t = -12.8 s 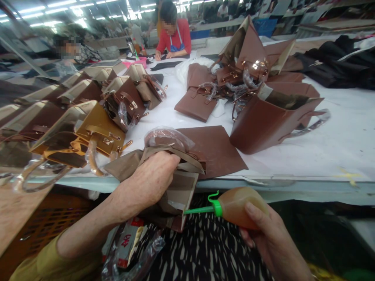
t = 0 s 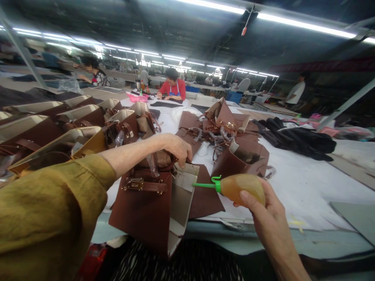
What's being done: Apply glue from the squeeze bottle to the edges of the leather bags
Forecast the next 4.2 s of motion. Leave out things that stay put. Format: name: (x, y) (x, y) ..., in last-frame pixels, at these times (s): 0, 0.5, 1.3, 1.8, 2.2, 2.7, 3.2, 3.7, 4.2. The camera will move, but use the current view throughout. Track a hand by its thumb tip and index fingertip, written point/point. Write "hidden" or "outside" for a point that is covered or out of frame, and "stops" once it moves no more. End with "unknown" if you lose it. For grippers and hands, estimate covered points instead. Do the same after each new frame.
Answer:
glue squeeze bottle with green nozzle: (240, 190) (235, 194) (227, 212) (224, 221) (222, 225) (228, 206) (220, 194) (211, 189) (212, 192)
brown leather handbag with khaki lining: (154, 203) (153, 200) (155, 198) (155, 198) (156, 200) (159, 180) (155, 185) (156, 188) (156, 194)
left hand: (184, 168)/(182, 166) (181, 167)/(182, 167) (180, 168)/(182, 167) (181, 169)/(182, 168) (181, 169)/(181, 168) (184, 157)/(186, 160) (180, 168)/(181, 168) (178, 172)/(179, 171) (177, 181)/(177, 180)
right hand: (243, 190)/(246, 178) (236, 195)/(242, 182) (226, 216)/(234, 198) (223, 224)/(230, 206) (222, 225)/(227, 210) (232, 204)/(230, 200) (223, 192)/(226, 189) (211, 188)/(219, 183) (212, 190)/(218, 186)

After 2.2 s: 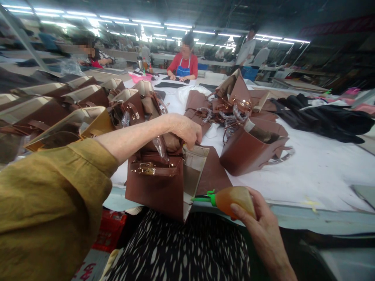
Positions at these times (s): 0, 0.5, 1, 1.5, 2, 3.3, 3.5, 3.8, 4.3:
glue squeeze bottle with green nozzle: (233, 202) (241, 186) (232, 174) (222, 169) (223, 172) (224, 184) (224, 186) stops
brown leather handbag with khaki lining: (166, 178) (168, 158) (164, 163) (165, 166) (165, 172) (166, 183) stops
left hand: (191, 148)/(190, 147) (194, 134)/(196, 138) (189, 147)/(190, 147) (187, 152)/(189, 151) (187, 160)/(187, 159) (179, 181)/(185, 177) stops
right hand: (234, 203)/(239, 189) (245, 183)/(242, 180) (235, 172)/(238, 169) (222, 168)/(230, 163) (223, 169)/(229, 166) (226, 180)/(225, 178) (227, 182)/(225, 180) (226, 185)/(224, 183) (225, 184)/(224, 183)

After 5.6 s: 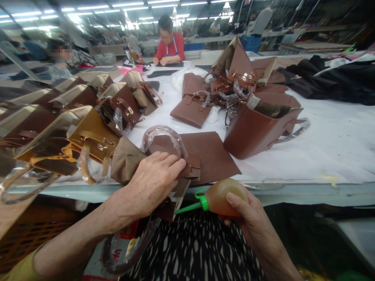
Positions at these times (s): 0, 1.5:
right hand: (227, 193)/(221, 189) (230, 200)/(220, 199)

